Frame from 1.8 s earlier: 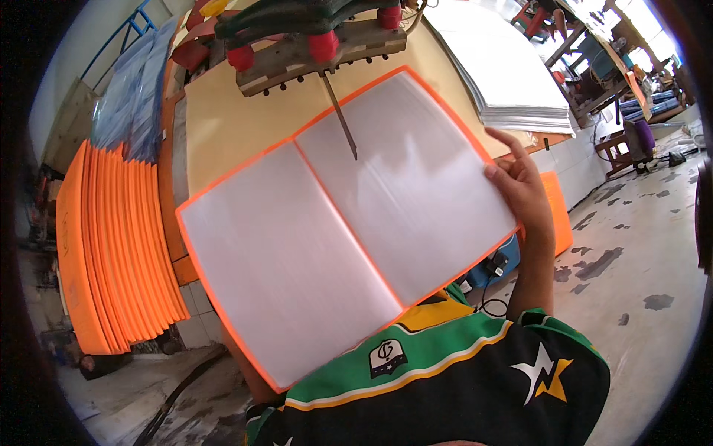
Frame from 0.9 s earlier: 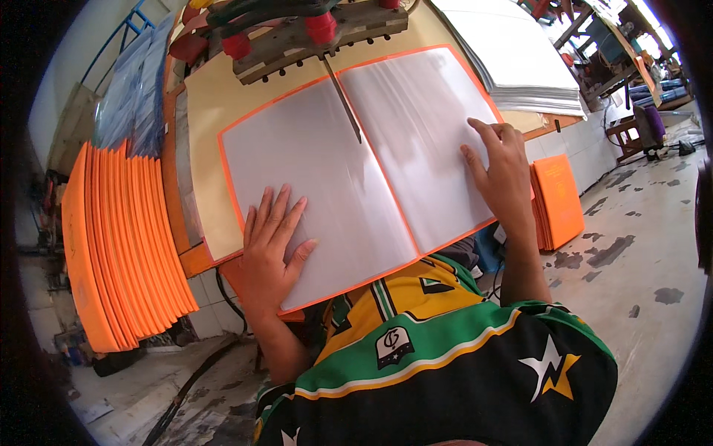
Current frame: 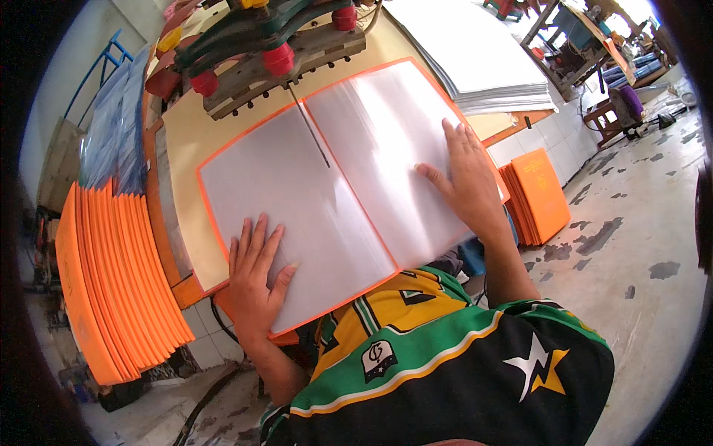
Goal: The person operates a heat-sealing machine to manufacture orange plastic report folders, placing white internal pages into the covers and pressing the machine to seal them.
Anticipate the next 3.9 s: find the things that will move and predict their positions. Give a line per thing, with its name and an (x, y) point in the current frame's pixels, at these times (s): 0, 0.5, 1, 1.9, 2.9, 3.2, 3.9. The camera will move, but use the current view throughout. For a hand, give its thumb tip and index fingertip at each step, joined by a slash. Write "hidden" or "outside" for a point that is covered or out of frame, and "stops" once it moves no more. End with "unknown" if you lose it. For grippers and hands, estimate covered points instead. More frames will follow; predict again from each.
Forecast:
orange report folder with clear inner pages: (350, 187) (348, 186) (345, 186) (343, 198) (343, 187) (350, 187) (458, 151)
left hand: (296, 264)/(279, 227) (294, 264)/(277, 227) (274, 264)/(249, 229) (287, 260)/(256, 229) (223, 294)/(222, 290) (259, 297)/(256, 297) (380, 273)/(381, 260)
right hand: (423, 165)/(450, 119) (397, 189)/(411, 134) (427, 155)/(447, 119) (442, 141)/(458, 110) (480, 146)/(490, 145) (485, 158)/(485, 156) (591, 121)/(591, 109)

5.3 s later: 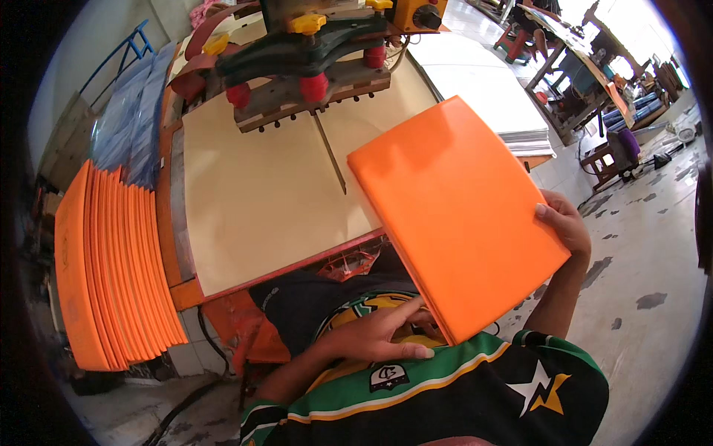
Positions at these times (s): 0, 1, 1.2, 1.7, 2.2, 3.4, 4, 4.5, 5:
orange report folder with clear inner pages: (459, 214) (342, 146) (265, 163) (92, 257) (237, 178) (198, 176) (195, 169) (197, 180) (163, 134)
left hand: (431, 354)/(441, 296) (310, 274)/(293, 242) (251, 303)/(238, 262) (159, 329)/(139, 328) (268, 283)/(233, 277) (186, 253)/(163, 237) (190, 258)/(189, 246) (193, 264)/(184, 245) (200, 312)/(191, 269)
right hand: (538, 208)/(518, 199) (453, 246)/(458, 188) (397, 278)/(395, 211) (365, 276)/(351, 233) (265, 323)/(240, 256) (277, 208)/(276, 169) (278, 209)/(281, 167) (280, 216)/(283, 177) (235, 172)/(239, 151)

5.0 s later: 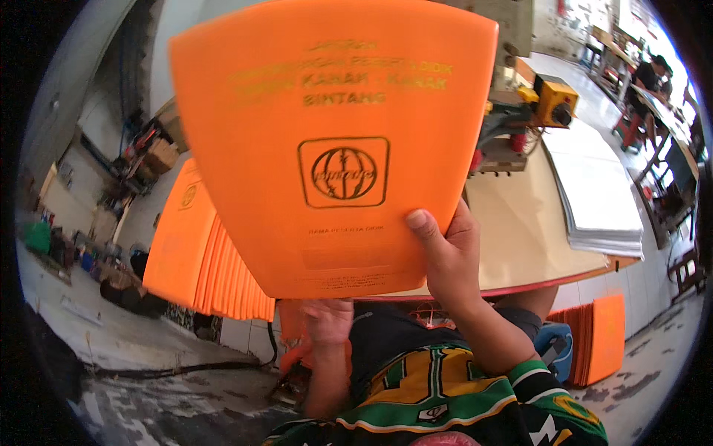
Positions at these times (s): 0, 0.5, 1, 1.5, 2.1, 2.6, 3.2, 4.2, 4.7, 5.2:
orange report folder with clear inner pages: (340, 151) (217, 194) (117, 200) (166, 213) (167, 225) (170, 224) (184, 216) (189, 214) (188, 212) (193, 204)
left hand: (306, 302)/(310, 266) (188, 317)/(203, 274) (87, 289)/(93, 261) (119, 259)/(127, 248) (133, 275)/(137, 281) (134, 285)/(142, 280) (148, 306)/(155, 293) (194, 282)/(185, 263) (181, 288)/(175, 270) (192, 272)/(179, 257)
right hand: (412, 208)/(410, 192) (426, 298)/(410, 287) (461, 304)/(450, 303) (460, 311)/(455, 309) (451, 318)/(447, 314) (447, 320)/(443, 316) (443, 323)/(438, 319) (420, 349)/(416, 342) (419, 347)/(415, 341) (414, 346)/(410, 339)

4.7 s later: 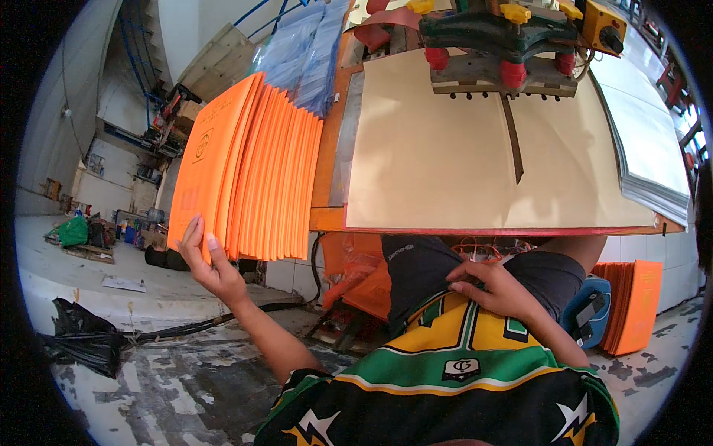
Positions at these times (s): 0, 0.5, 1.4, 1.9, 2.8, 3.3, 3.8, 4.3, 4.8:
empty orange report cover with gold lettering: (641, 307) (641, 307) (641, 307) (637, 305) (653, 300) hidden hidden (635, 219) (636, 227)
left hand: (208, 237)/(201, 220) (217, 219)/(203, 206) (465, 236)/(472, 222) (471, 196)/(474, 183) (483, 210)/(489, 199) (464, 225)/(469, 215) (507, 271)/(516, 237) (562, 323)/(584, 262) (583, 308)/(597, 235)
right hand: (458, 288)/(454, 281) (452, 286)/(449, 277) (614, 261)/(609, 258) (609, 304)/(630, 302) (652, 299)/(651, 300) unknown

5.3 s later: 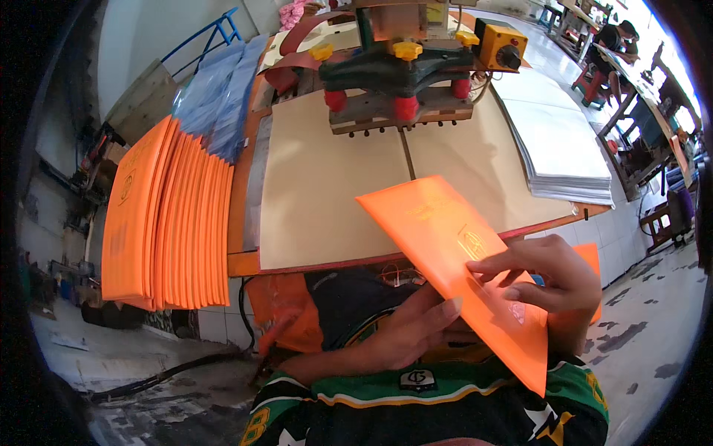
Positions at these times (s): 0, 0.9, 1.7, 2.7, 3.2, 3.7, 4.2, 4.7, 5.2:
empty orange report cover with gold lettering: (468, 268) (436, 239) (379, 221) (354, 207) (354, 216) (367, 200) (338, 190) (415, 228) (443, 218)
left hand: (451, 297)/(470, 273) (462, 333)/(469, 320) (363, 360)/(377, 345) (311, 348)/(326, 331) (300, 340)/(316, 321) (279, 286)/(290, 273) (253, 265)/(255, 231) (330, 269)/(340, 258) (337, 232)/(363, 232)
right hand: (502, 293)/(484, 266) (593, 242)/(586, 242) (530, 238)/(528, 243) (525, 235)/(524, 240) (524, 236)/(523, 241) (524, 242)/(523, 245) (611, 243)/(606, 234) (524, 239)/(492, 223) (536, 219)/(513, 208)

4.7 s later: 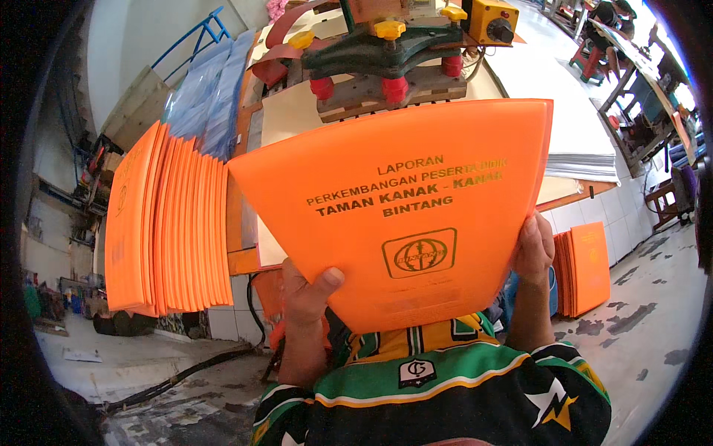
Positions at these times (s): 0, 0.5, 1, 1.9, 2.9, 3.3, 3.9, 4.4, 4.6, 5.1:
empty orange report cover with gold lettering: (407, 217) (432, 206) (485, 197) (540, 215) (478, 175) (475, 185) (482, 202) (598, 237) (583, 242) (451, 204)
left hand: (325, 264)/(335, 251) (328, 225)/(357, 222) (415, 227)/(399, 183) (478, 309)/(490, 242) (414, 370)/(464, 236) (390, 358)/(444, 226) (371, 355)/(364, 230) (444, 287)/(449, 246) (435, 286)/(439, 251) (330, 271)/(327, 244)
right hand: (527, 221)/(493, 205) (538, 199)/(514, 188) (578, 193)/(558, 179) (610, 185)/(593, 157) (488, 93)/(483, 73) (530, 95)/(522, 74) (607, 204)/(595, 179) (645, 220)/(634, 192) (644, 222)/(633, 194) (571, 154)/(554, 141)

